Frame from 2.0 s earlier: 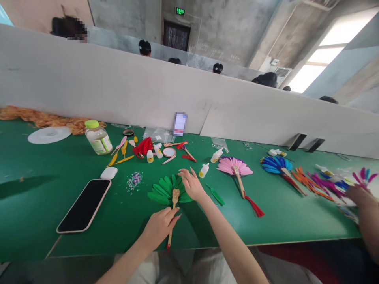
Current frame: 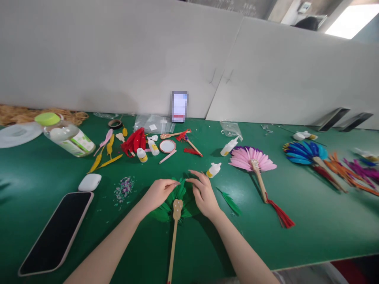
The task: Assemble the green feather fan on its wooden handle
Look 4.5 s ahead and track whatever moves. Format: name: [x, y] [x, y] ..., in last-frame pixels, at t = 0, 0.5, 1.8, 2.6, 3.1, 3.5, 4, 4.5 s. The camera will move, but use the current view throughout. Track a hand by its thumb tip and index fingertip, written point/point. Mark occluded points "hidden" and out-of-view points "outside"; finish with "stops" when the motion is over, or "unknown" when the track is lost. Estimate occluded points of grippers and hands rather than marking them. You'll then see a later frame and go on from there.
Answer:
green feather fan with wooden handle: [178, 207] [177, 207] [177, 214] [169, 226] [174, 224] [179, 218] stops
left hand: [177, 184]/[182, 186] [176, 184]/[180, 186] [169, 233]/[157, 244] outside [176, 270]/[174, 275] [182, 265]/outside [173, 269]/outside [173, 267]/outside
right hand: [195, 186]/[186, 182] [193, 188]/[183, 186] [226, 207]/[222, 197] outside/[181, 271] [169, 246]/[162, 253] [180, 237]/[185, 251] [169, 247]/[171, 217] [168, 248]/[174, 215]

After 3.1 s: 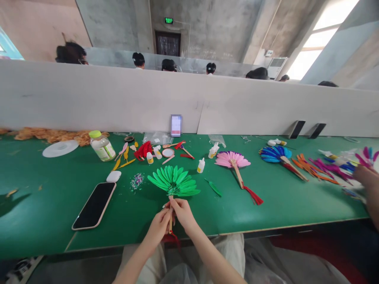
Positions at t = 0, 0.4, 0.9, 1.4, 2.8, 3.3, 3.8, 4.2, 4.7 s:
left hand: [174, 208]/[173, 219] [178, 212]/[172, 227] [173, 216]/[167, 234] [173, 215]/[167, 233] [183, 169]/[177, 172] [185, 169]/[179, 172] [190, 173]/[188, 173] [188, 172]/[189, 175] [187, 171]/[188, 173]
right hand: [170, 196]/[165, 207] [177, 200]/[181, 210] [170, 204]/[171, 188] [169, 203]/[173, 185] [170, 201]/[175, 184] unknown

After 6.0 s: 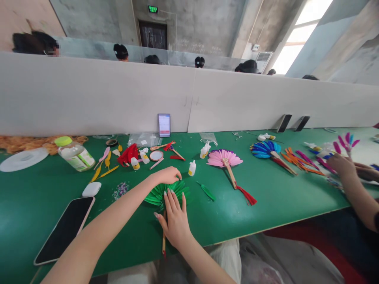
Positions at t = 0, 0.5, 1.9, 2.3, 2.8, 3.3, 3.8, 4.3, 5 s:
left hand: [178, 179]/[182, 181] [178, 180]/[180, 182] [172, 175]/[172, 177] [171, 174]/[170, 177] [171, 173]/[166, 178] [171, 177]/[170, 179] [163, 168]/[162, 173] [127, 190]/[134, 189] [130, 216]/[134, 219]

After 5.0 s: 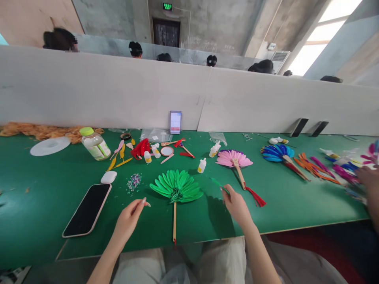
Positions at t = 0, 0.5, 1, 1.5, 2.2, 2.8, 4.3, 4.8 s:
single green feather: [218, 185] [185, 199] [161, 198] [163, 201] [161, 205] [158, 200] [141, 196] [143, 198]
left hand: [146, 202]/[148, 206] [180, 215]/[182, 202] [170, 197]/[177, 196] [167, 197]/[161, 210] [165, 200]/[158, 214] [161, 196]/[150, 210] [152, 199]/[141, 211] [156, 205]/[150, 213]
right hand: [221, 191]/[221, 194] [189, 204]/[195, 219] [170, 214]/[170, 216] [176, 210]/[172, 209] [167, 218]/[168, 219] [168, 212]/[164, 213] [156, 211]/[160, 219] [153, 213]/[156, 219]

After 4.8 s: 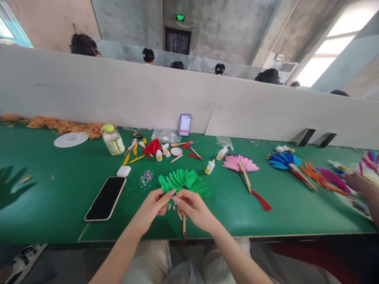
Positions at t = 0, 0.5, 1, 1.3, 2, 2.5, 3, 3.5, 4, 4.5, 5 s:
single green feather: [165, 186] [166, 188] [165, 189] [166, 188] [157, 187] [139, 186] [132, 183] [150, 187] [176, 193] [180, 172] [181, 174]
left hand: [176, 193]/[169, 201] [177, 195]/[172, 203] [177, 195]/[171, 207] [177, 197]/[171, 207] [169, 194]/[168, 201] [150, 190]/[146, 203] [144, 187]/[140, 198] [160, 195]/[153, 204] [180, 188]/[168, 193] [183, 170]/[173, 175] [184, 171]/[176, 177]
right hand: [175, 199]/[176, 206] [184, 195]/[184, 204] [174, 212]/[173, 216] [174, 212]/[177, 220] [175, 196]/[175, 205] [153, 188]/[152, 194] [145, 194]/[147, 198] [158, 207]/[160, 207] [176, 205]/[178, 215] [199, 193]/[195, 187] [188, 194]/[188, 179]

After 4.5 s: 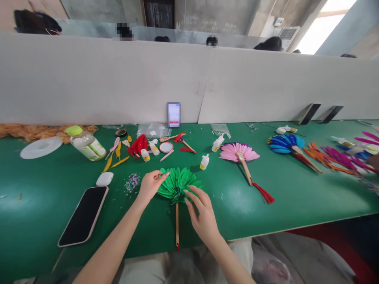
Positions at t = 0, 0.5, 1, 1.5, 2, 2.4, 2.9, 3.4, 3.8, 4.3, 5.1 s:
left hand: [170, 174]/[158, 182] [172, 174]/[163, 183] [165, 169]/[162, 173] [169, 170]/[165, 176] [169, 170]/[165, 175] [170, 168]/[167, 173] [168, 168]/[165, 173] [152, 174]/[154, 177] [155, 181]/[157, 183] [175, 164]/[173, 170] [182, 167]/[179, 171]
right hand: [190, 202]/[185, 194] [178, 202]/[177, 185] [176, 205]/[173, 188] stops

